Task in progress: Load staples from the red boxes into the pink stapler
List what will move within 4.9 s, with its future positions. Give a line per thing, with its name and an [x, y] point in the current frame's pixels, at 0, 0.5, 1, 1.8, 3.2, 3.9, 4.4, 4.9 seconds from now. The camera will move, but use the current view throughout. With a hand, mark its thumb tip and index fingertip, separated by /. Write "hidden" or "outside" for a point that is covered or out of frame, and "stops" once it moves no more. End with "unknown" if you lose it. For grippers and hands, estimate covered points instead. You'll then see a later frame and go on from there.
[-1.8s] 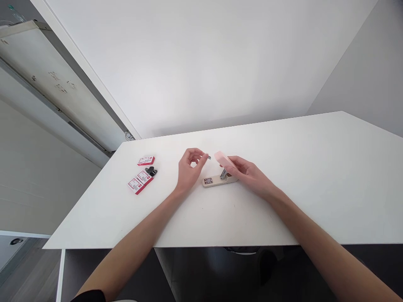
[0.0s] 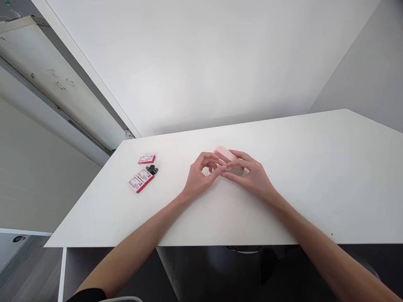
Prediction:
pink stapler: [227, 158] [224, 164] [218, 160] [168, 152] [165, 149] stops
silver strip of staples: [225, 167] [238, 155] [243, 151] [245, 152] [243, 153] [243, 152] [240, 150] [246, 149]
red and white staple box: [147, 159] [147, 159] [147, 159] [147, 159] [181, 146] [224, 164] [227, 164] [227, 162]
left hand: [227, 168]/[219, 161] [225, 170]/[225, 163] [225, 176]/[230, 160] [177, 159]/[165, 146] [181, 153]/[177, 134] [222, 173]/[221, 148] [229, 172]/[225, 156] [226, 167]/[220, 151]
right hand: [223, 173]/[223, 170] [238, 158]/[231, 160] [241, 154]/[236, 157] [242, 156]/[237, 158] [242, 156]/[236, 159] [242, 155]/[235, 159] [240, 152]/[234, 158] [246, 150]/[240, 155]

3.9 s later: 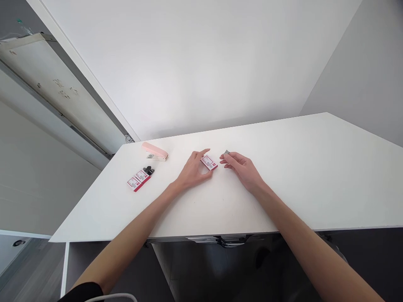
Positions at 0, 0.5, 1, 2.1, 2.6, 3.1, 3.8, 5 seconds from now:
silver strip of staples: [227, 153] [225, 151] [229, 150] [222, 156] [215, 164] hidden hidden hidden
red and white staple box: [209, 163] [212, 164] [210, 161] [217, 171] [221, 171] [221, 172] [228, 181] [155, 176]
left hand: [212, 172]/[210, 150] [218, 172]/[214, 157] [215, 167]/[210, 153] [214, 168]/[210, 157] [208, 168]/[212, 158] [211, 166]/[213, 159] [221, 177]/[224, 162] [154, 182]/[151, 175]
right hand: [225, 155]/[221, 159] [224, 153]/[221, 159] [228, 151]/[225, 156] [221, 159]/[222, 161] [214, 167]/[216, 168] [222, 163]/[221, 165] [223, 160]/[222, 163] [233, 152]/[230, 161]

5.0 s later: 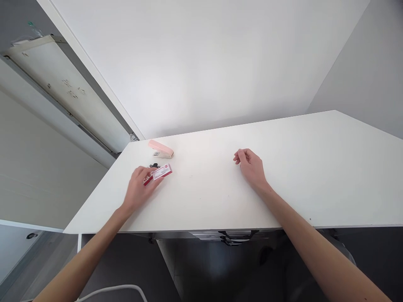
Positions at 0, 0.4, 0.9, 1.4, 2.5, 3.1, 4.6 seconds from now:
red and white staple box: [162, 172] [145, 188] stops
left hand: [161, 178]/[158, 171] [143, 195]/[141, 183] [164, 190]/[154, 198] [194, 179]/[185, 181] stops
right hand: [238, 149]/[235, 158] [237, 153]/[234, 162] [234, 169]/[233, 176] [233, 178]/[234, 185] [238, 186]/[254, 189] stops

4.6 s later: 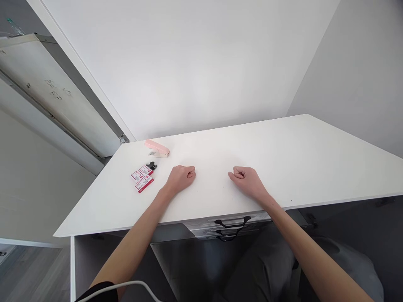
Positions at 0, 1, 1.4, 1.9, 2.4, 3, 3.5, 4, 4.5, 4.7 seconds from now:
pink stapler: [157, 148] [157, 148] [157, 148] [157, 146] [170, 146] [186, 146] [189, 144] [189, 145] [200, 148] [205, 151]
left hand: [190, 175]/[185, 175] [187, 171]/[184, 173] [177, 159]/[170, 155] [172, 151]/[163, 147] [184, 153]/[179, 145] [190, 156]/[187, 144] [189, 157]/[186, 150] [188, 156]/[184, 148] [190, 157]/[195, 151] [193, 157]/[200, 153]
right hand: [232, 176]/[245, 177] [232, 175]/[245, 177] [232, 175]/[245, 177] [231, 175]/[244, 177] [230, 176]/[242, 178] [229, 176]/[241, 178] [229, 175]/[241, 178] [229, 175]/[241, 178] [229, 171]/[236, 175] [232, 166]/[235, 165]

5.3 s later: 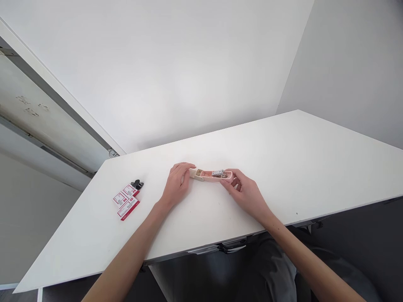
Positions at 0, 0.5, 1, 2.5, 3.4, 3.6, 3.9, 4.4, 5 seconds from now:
pink stapler: [203, 175] [199, 183] [199, 183] [202, 182] [202, 180] [202, 181] [202, 181] [205, 178] [206, 176]
red and white staple box: [128, 209] [128, 209] [128, 209] [128, 209] [128, 209] [128, 209] [136, 208] [149, 205] [198, 187]
left hand: [188, 171]/[197, 169] [211, 184]/[213, 175] [212, 182]/[211, 176] [199, 174]/[207, 174] [191, 173]/[195, 170] [184, 182]/[185, 176] [150, 202]/[142, 191] [149, 213]/[139, 202] [195, 195]/[189, 181]
right hand: [223, 179]/[223, 176] [215, 189]/[213, 184] [215, 189]/[214, 185] [218, 188]/[216, 182] [224, 182]/[224, 174] [224, 182]/[225, 175] [225, 184]/[225, 175] [229, 183]/[229, 176] [230, 182]/[228, 179]

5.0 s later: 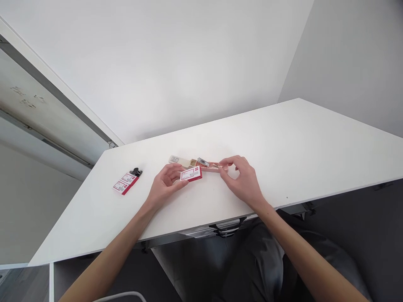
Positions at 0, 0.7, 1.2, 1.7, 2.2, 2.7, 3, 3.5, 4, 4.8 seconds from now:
red and white staple box: [191, 174] [195, 180] [196, 182] [201, 174] [199, 179] [198, 183] [199, 180] [201, 178] stops
left hand: [188, 181]/[182, 168] [193, 190]/[187, 173] [195, 191]/[190, 176] [190, 183]/[194, 173] [193, 185]/[201, 177] [200, 193]/[201, 184] [197, 188]/[201, 184] [197, 189]/[200, 182] [191, 187]/[198, 182] [195, 186]/[199, 180]
right hand: [222, 169]/[219, 166] [208, 183]/[202, 183] [206, 185]/[204, 185] [213, 175]/[210, 177] [215, 177]/[207, 181] [212, 179]/[206, 181] [212, 178]/[206, 178] [212, 176]/[209, 178] stops

